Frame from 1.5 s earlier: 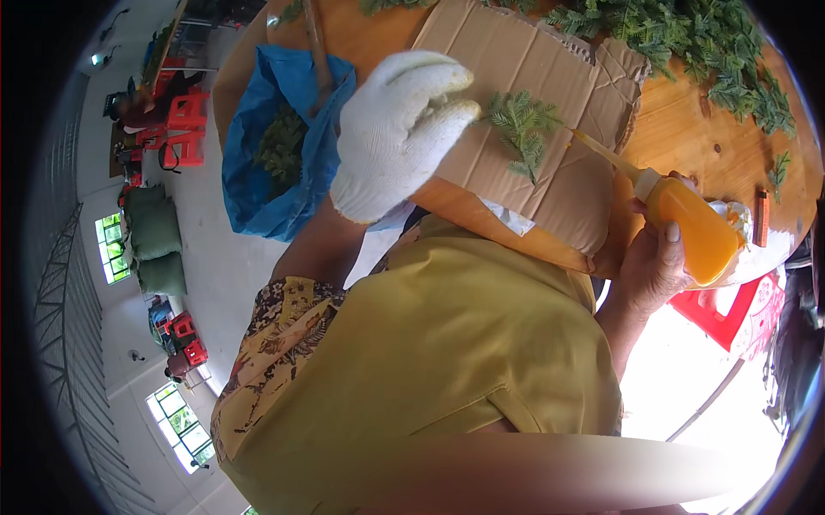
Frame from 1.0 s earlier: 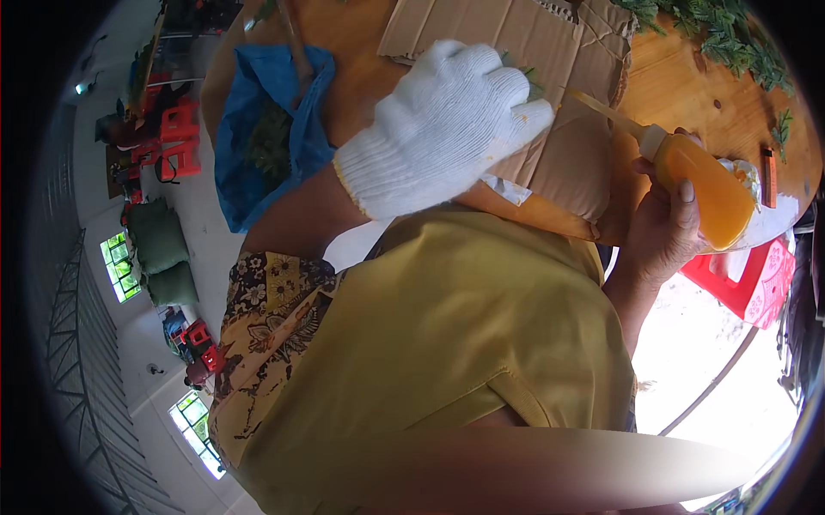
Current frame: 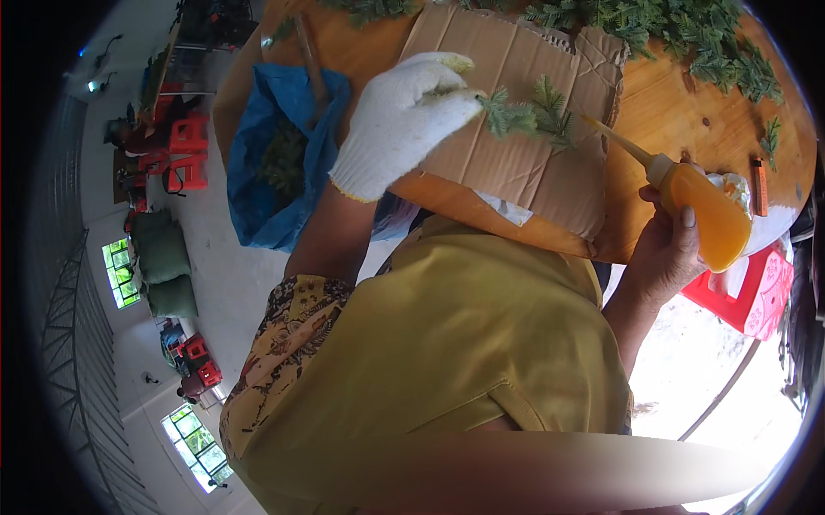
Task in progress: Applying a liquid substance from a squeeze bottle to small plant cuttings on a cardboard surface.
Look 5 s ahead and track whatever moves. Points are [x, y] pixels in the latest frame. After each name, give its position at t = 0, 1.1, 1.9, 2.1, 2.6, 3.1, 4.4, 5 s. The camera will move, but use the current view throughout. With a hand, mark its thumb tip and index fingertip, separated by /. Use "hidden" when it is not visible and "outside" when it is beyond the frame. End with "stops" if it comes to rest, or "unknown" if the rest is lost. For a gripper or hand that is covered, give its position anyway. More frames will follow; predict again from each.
orange squeeze bottle: [704, 214] [705, 214] [712, 245] [704, 256] [693, 253] [682, 252] [676, 265] [672, 263]
green plant sprig: [507, 116] [439, 93] [511, 93] [532, 108] [544, 121] [540, 114] [519, 89] [502, 80]
left hand: [459, 103]/[470, 88] [401, 85]/[438, 53] [487, 95]/[504, 87] [508, 103]/[527, 98] [522, 117]/[537, 114] [518, 109]/[535, 110] [492, 98]/[504, 69] [476, 85]/[486, 59]
right hand: [691, 208]/[712, 177] [694, 205]/[710, 179] [703, 255]/[716, 192] [679, 264]/[697, 205] [657, 258]/[683, 191] [648, 257]/[672, 198] [636, 281]/[666, 216] [631, 279]/[662, 215]

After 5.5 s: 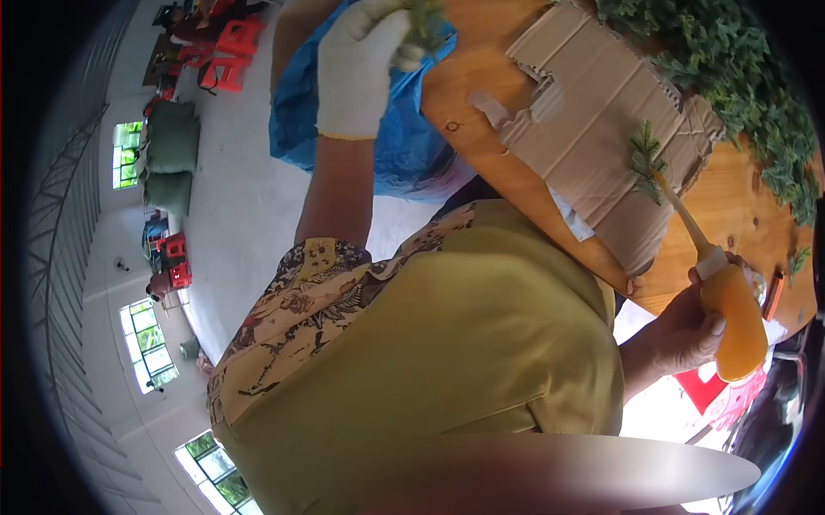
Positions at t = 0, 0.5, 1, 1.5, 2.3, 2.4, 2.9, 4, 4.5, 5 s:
orange squeeze bottle: [734, 318] [741, 318] [742, 344] [737, 335] [740, 356] [739, 356] [734, 333] [721, 325] [714, 322] [715, 325]
green plant sprig: [646, 162] [646, 162] [646, 162] [646, 162] [658, 160] [655, 159] [654, 173] [646, 150] [640, 141] [639, 140]
left hand: [397, 17]/[406, 7] [331, 37]/[318, 28] [644, 154]/[638, 105] [633, 137]/[628, 109] [636, 141]/[644, 139] [635, 145]/[644, 146] [635, 156]/[645, 155] [631, 139]/[634, 135] [625, 130]/[628, 127] [624, 129]/[627, 124]
right hand: [724, 326]/[748, 274] [733, 320]/[752, 272] [740, 344]/[757, 312] [734, 332]/[753, 302] [731, 359]/[755, 325] [729, 360]/[751, 321] [716, 323]/[739, 289] [706, 303]/[730, 272] [683, 283]/[719, 281] [699, 300]/[720, 274]

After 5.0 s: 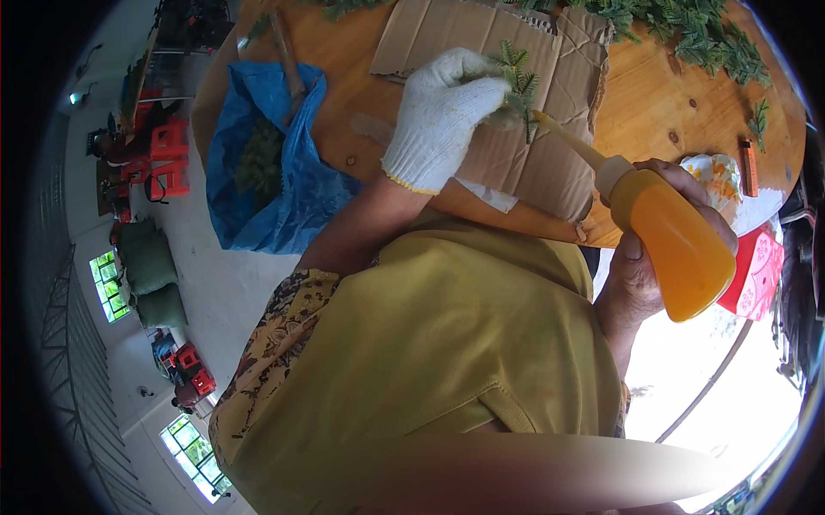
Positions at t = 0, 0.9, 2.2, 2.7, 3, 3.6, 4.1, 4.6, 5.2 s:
orange squeeze bottle: [672, 241] [667, 236] [707, 219] [701, 184] [701, 176] [720, 193] [731, 212] [705, 195] [704, 193]
green plant sprig: [520, 88] [521, 81] [312, 44] hidden hidden hidden hidden hidden hidden
left hand: [499, 85]/[501, 78] [499, 80]/[502, 77] [306, 56]/[308, 46] [314, 168]/[310, 138] [326, 175]/[331, 155] [256, 161]/[252, 139] [255, 157]/[255, 139] outside outside
right hand: [631, 224]/[660, 181] [625, 218]/[659, 185] [700, 219]/[700, 175] [690, 179]/[693, 146] [688, 166]/[695, 137] [717, 194]/[720, 150] [739, 224]/[733, 181] [708, 202]/[709, 165] [707, 200]/[706, 163]

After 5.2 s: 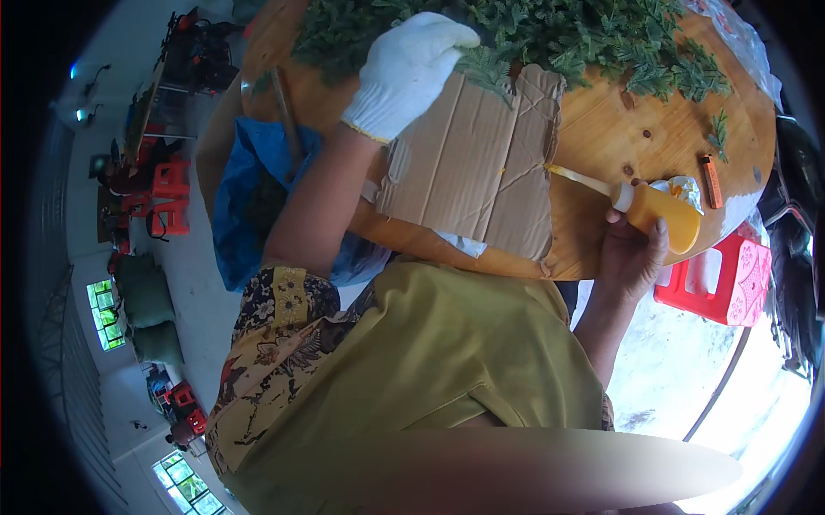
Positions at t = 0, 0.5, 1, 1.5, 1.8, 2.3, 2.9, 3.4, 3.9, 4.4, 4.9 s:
orange squeeze bottle: [661, 216] [666, 215] [664, 214] [659, 214] [659, 214] [669, 226] [635, 264] [625, 258] [621, 262] [626, 272] [620, 265]
green plant sprig: [487, 70] [437, 133] [457, 128] [439, 127] [449, 129] [465, 135] [494, 158] [497, 159] [489, 155] stops
left hand: [452, 51]/[469, 41] [400, 94]/[385, 76] [444, 128]/[437, 103] [412, 115]/[400, 104] [448, 117]/[423, 121] [448, 132]/[453, 126] [474, 157]/[485, 151] [475, 159]/[487, 153] [470, 157]/[482, 150] [464, 157]/[474, 145] [467, 161]/[477, 153]
right hand: [662, 222]/[662, 187] [667, 222]/[666, 190] [665, 220]/[666, 188] [659, 220]/[664, 189] [658, 220]/[661, 189] [669, 234]/[671, 194] [602, 266]/[624, 214] [586, 257]/[615, 214] [579, 262]/[613, 218] [586, 277]/[619, 230] [576, 266]/[617, 220]

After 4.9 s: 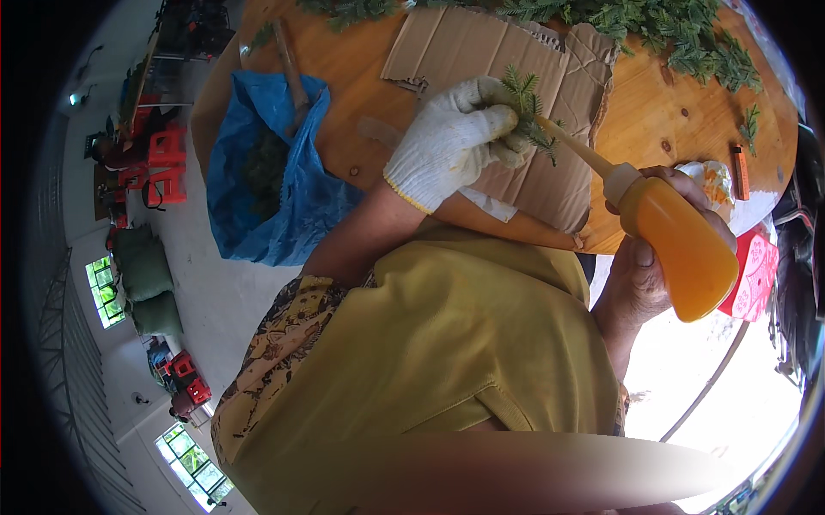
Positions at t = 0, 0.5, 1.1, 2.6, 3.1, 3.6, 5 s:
orange squeeze bottle: [678, 246] [676, 250] [672, 254] [686, 262] [691, 259] [713, 219] [704, 228]
green plant sprig: [530, 112] [521, 105] [513, 100] [529, 130] [517, 128] hidden hidden
left hand: [503, 114]/[515, 106] [495, 106]/[504, 97] [484, 102]/[491, 89] [504, 132]/[518, 124] [493, 131]/[505, 121] [232, 164]/[225, 161] [484, 69]/[487, 48]
right hand: [640, 241]/[672, 196] [633, 244]/[668, 195] [634, 254]/[662, 211] [664, 276]/[688, 226] [650, 277]/[688, 208] [714, 228]/[708, 167] [696, 238]/[709, 186]

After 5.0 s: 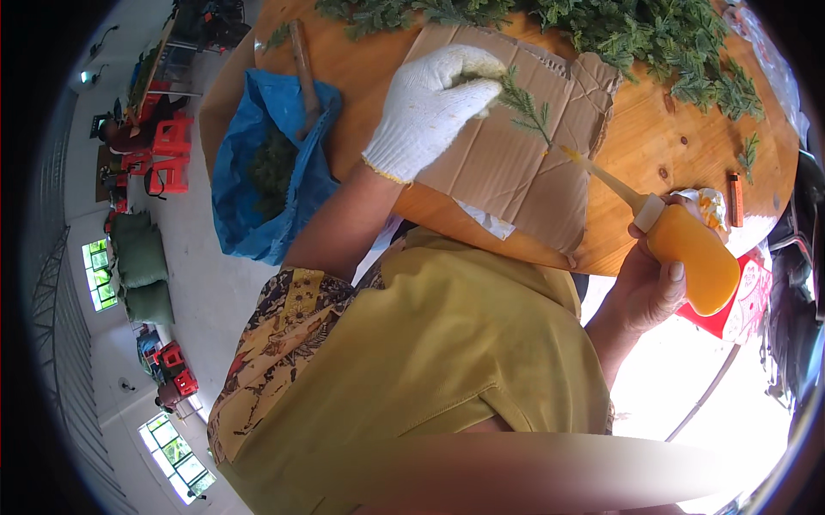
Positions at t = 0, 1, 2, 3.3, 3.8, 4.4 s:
orange squeeze bottle: [692, 255] [677, 263] [659, 257] [682, 247] [676, 223] [685, 235]
green plant sprig: [522, 104] [537, 154] [520, 133] [403, 88] hidden hidden
left hand: [493, 91]/[497, 70] [514, 126]/[528, 92] [497, 112]/[506, 79] [367, 70]/[370, 45] [250, 136]/[246, 122] outside
right hand: [683, 265]/[701, 215] [645, 269]/[671, 215] [620, 256]/[648, 214] [675, 254]/[683, 204] [671, 226]/[679, 184] [676, 240]/[693, 202]

